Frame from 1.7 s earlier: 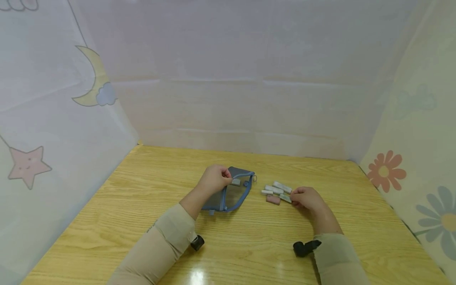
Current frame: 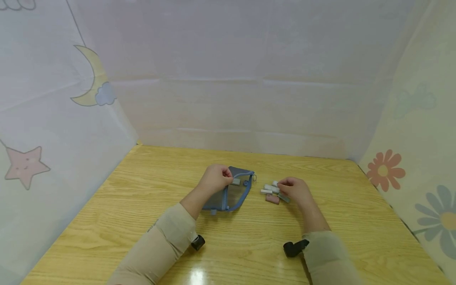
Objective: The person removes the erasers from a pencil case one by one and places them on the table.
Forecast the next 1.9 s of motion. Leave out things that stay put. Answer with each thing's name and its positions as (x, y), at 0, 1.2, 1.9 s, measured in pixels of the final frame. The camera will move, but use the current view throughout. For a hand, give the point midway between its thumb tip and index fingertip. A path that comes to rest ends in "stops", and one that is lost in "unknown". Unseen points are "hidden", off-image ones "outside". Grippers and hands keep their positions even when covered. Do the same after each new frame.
right hand: (284, 185) (249, 184) (248, 185)

